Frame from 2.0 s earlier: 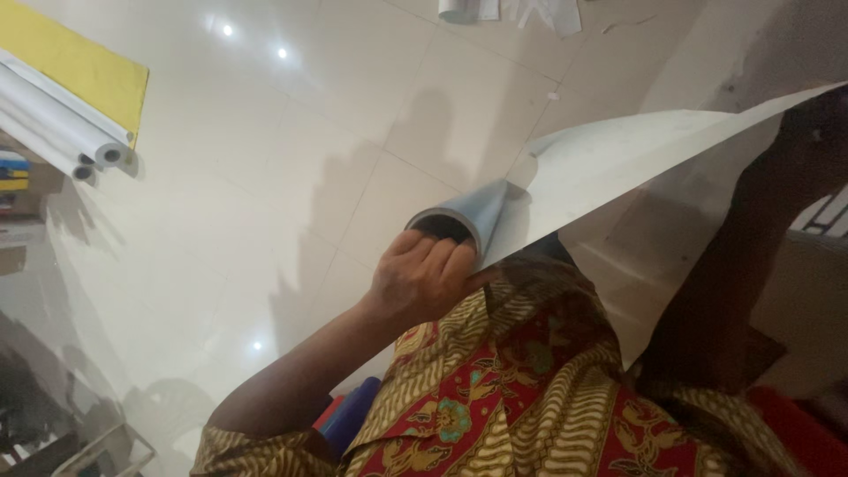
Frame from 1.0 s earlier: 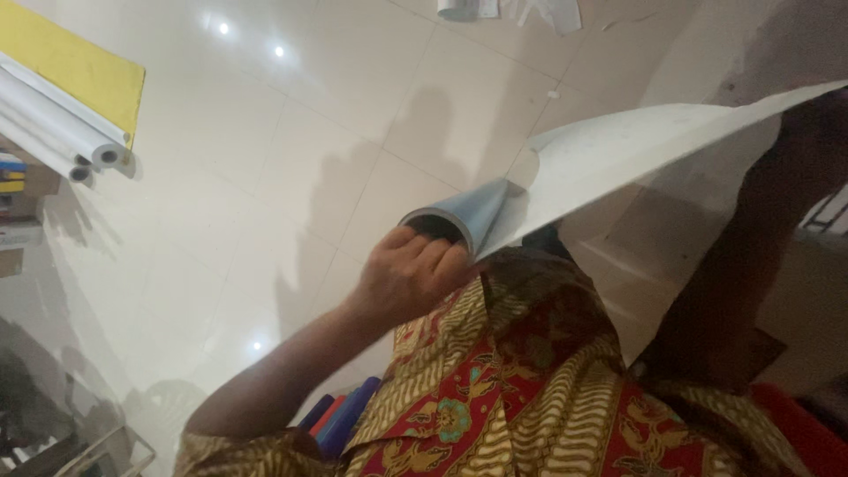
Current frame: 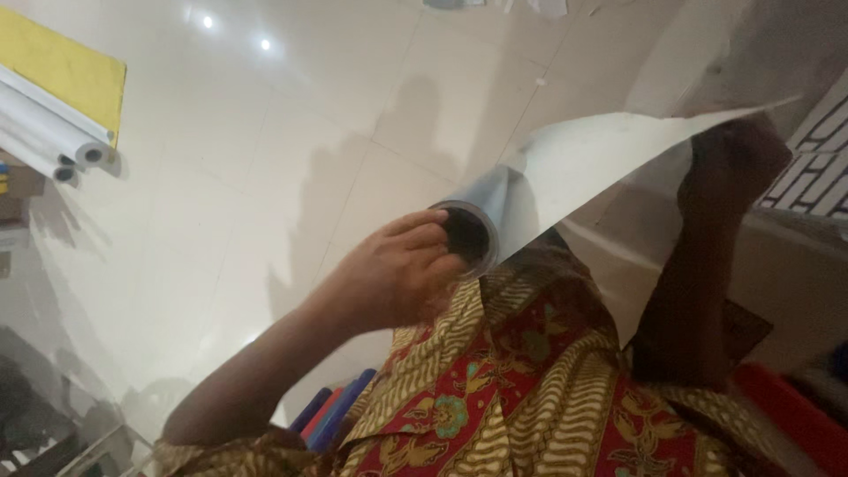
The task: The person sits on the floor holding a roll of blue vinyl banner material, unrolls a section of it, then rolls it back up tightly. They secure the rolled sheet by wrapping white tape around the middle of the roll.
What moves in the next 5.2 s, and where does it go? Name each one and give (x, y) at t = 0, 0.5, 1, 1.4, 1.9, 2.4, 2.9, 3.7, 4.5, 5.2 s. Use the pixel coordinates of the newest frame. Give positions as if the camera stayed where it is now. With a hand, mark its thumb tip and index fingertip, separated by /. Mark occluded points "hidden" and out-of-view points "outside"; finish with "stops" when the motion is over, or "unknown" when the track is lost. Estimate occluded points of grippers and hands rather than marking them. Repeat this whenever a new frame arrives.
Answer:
blue vinyl roll: (485, 212) (481, 202) (487, 202) (499, 201) (519, 200) (489, 178) (481, 169) (499, 201) (481, 188) (488, 181)
left hand: (455, 288)/(458, 265) (479, 262)/(467, 240) (499, 281)/(467, 227) (462, 267)/(476, 245) (506, 279)/(503, 272) (512, 235)/(483, 182) (506, 199)/(477, 217) (508, 252)/(470, 263) (509, 228)/(483, 199) (517, 196)/(490, 225)
right hand: (709, 117)/(701, 132) (710, 115)/(698, 131) (666, 129)/(655, 138) (623, 140)/(623, 147) (556, 143)/(538, 143) (514, 155)/(500, 154) (524, 160)/(516, 155) (540, 187)/(540, 183) (510, 189)/(511, 189) (521, 197)/(521, 187)

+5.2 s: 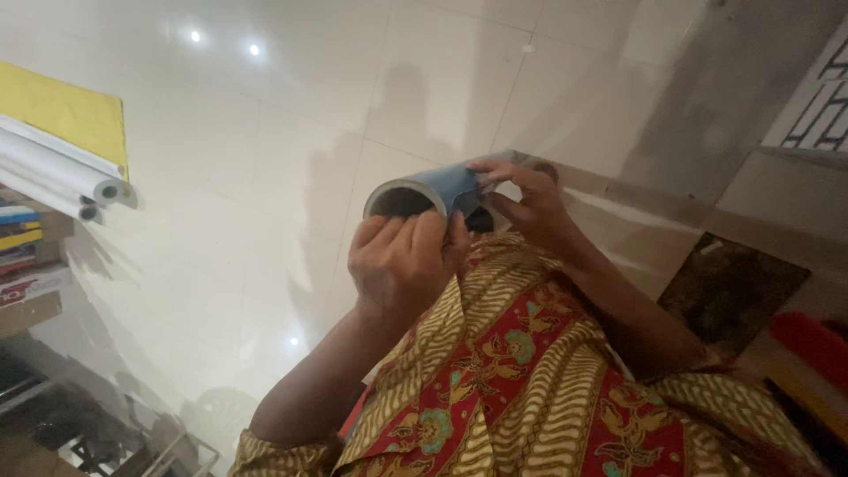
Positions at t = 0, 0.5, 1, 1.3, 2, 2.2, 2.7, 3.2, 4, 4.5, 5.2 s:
blue vinyl roll: (441, 192) (457, 222) (430, 184) (436, 199) (450, 202) (422, 194) (444, 240) (419, 214) (417, 226) (433, 221) (408, 205)
left hand: (458, 214)/(434, 247) (457, 302)/(441, 304) (416, 243)/(412, 210) (456, 230)/(425, 257) (448, 266)/(425, 256) (445, 243)/(412, 222) (468, 320)/(422, 323) (429, 259)/(414, 239) (423, 284)/(378, 255) (442, 250)/(423, 266) (413, 207)/(400, 222)
right hand: (486, 197)/(484, 188) (519, 175)/(510, 174) (472, 163)/(473, 164) (481, 185)/(482, 184) (464, 178)/(466, 178) (466, 185)/(471, 185) (478, 207)/(476, 206) (473, 199)/(472, 200) (456, 214)/(461, 209) (461, 220)/(466, 212) (425, 231)/(405, 193)

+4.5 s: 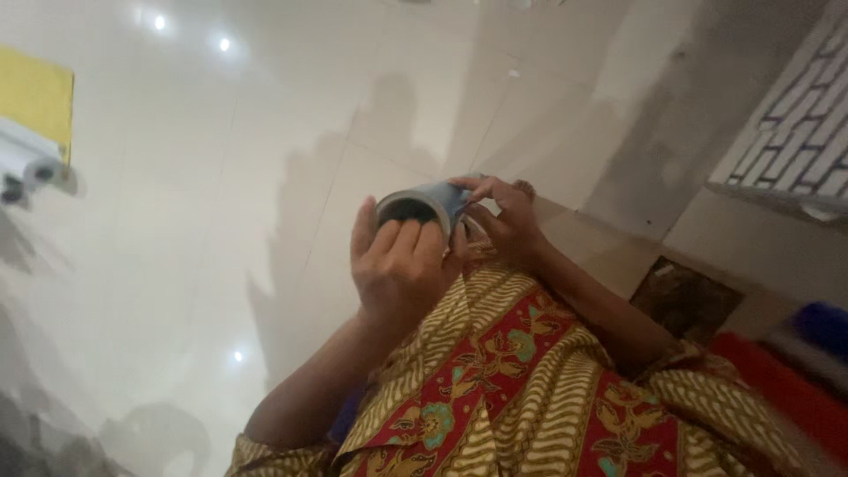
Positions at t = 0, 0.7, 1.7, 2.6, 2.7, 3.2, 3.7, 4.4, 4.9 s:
blue vinyl roll: (440, 204) (419, 182) outside outside outside hidden hidden hidden hidden
left hand: (458, 229)/(435, 247) (427, 182)/(411, 198) outside outside outside unknown
right hand: (464, 209)/(468, 202) (430, 215)/(414, 170) outside outside outside unknown

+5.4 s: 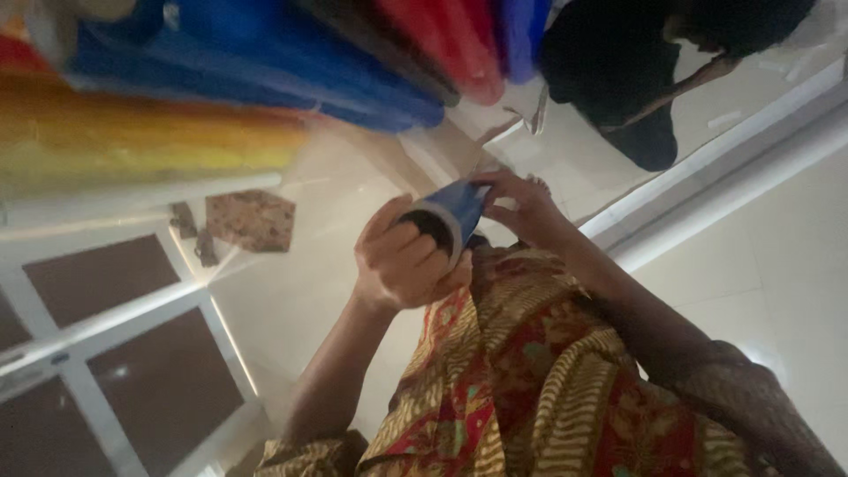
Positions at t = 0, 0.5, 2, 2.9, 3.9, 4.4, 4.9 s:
blue vinyl roll: (453, 212) (431, 167) (458, 199) (463, 165) (449, 227) (449, 241) (454, 238)
roll of white masking tape: hidden hidden outside outside (490, 191) (484, 180) (479, 182)
left hand: (460, 243)/(436, 262) (416, 179)/(386, 191) (491, 181)/(487, 151) (505, 147)/(493, 110) (483, 197)/(505, 171) (483, 202)/(475, 190) (489, 193)/(475, 196)
right hand: (483, 213)/(486, 204) (472, 190)/(473, 169) (507, 148)/(496, 124) outside (533, 145)/(532, 145) (522, 174)/(519, 147) (509, 170)/(512, 166)

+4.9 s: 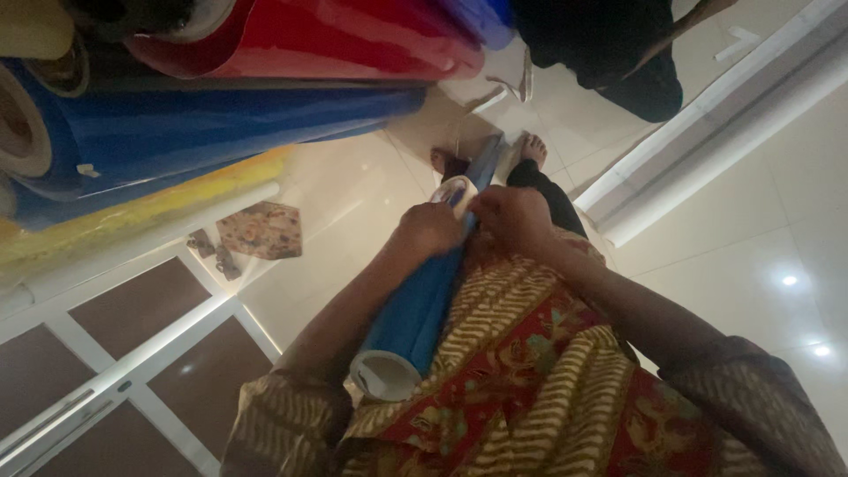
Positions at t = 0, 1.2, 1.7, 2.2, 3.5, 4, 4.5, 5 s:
roll of white masking tape: (454, 197) (460, 196) (457, 188) (448, 189) (467, 186) stops
left hand: (460, 223)/(447, 224) (470, 224)/(455, 226) (456, 216)/(444, 208) (453, 213)/(446, 204) (487, 197)/(479, 186) (487, 197)/(480, 181) (487, 195)/(482, 174) (491, 190)/(479, 180)
right hand: (473, 207)/(477, 199) (468, 217)/(476, 204) (473, 197)/(459, 174) (479, 192)/(469, 172) (496, 180)/(495, 168) (499, 179)/(500, 178) (496, 184)/(498, 174) (497, 186)/(488, 178)

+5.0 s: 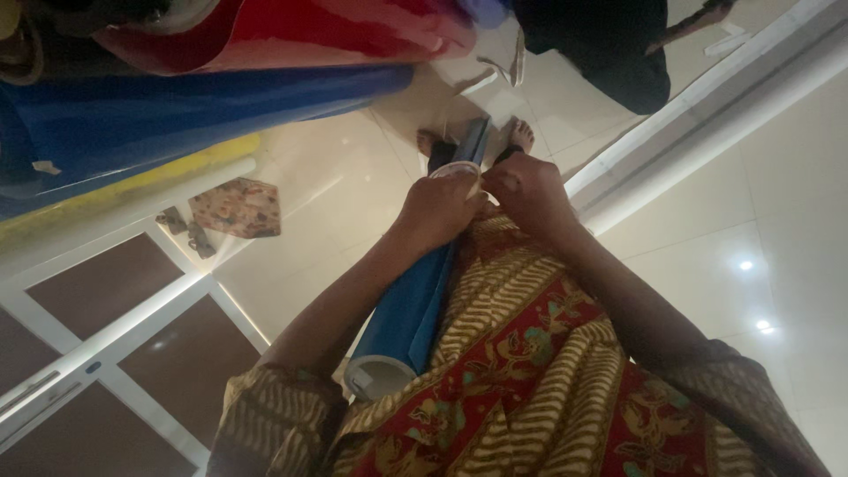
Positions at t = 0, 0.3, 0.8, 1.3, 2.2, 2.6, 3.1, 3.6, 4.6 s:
blue vinyl roll: (424, 276) (428, 278) (415, 279) (417, 276) (422, 235) (424, 255) (412, 265) (404, 234) (410, 226)
roll of white masking tape: (457, 178) (458, 175) (484, 190) (490, 192) outside hidden hidden hidden hidden
left hand: (484, 194)/(472, 184) (482, 193)/(471, 187) (504, 218)/(497, 200) (488, 220)/(480, 172) (449, 189)/(448, 183) (432, 201)/(449, 157) (445, 191)/(428, 141) (393, 357)/(366, 333) (420, 326)/(387, 322)
right hand: (490, 190)/(482, 182) (489, 197)/(487, 185) (556, 116)/(556, 118) (512, 207)/(506, 180) outside (451, 184)/(449, 170) (447, 217)/(434, 209) (443, 178)/(443, 176) (459, 152)/(464, 157)

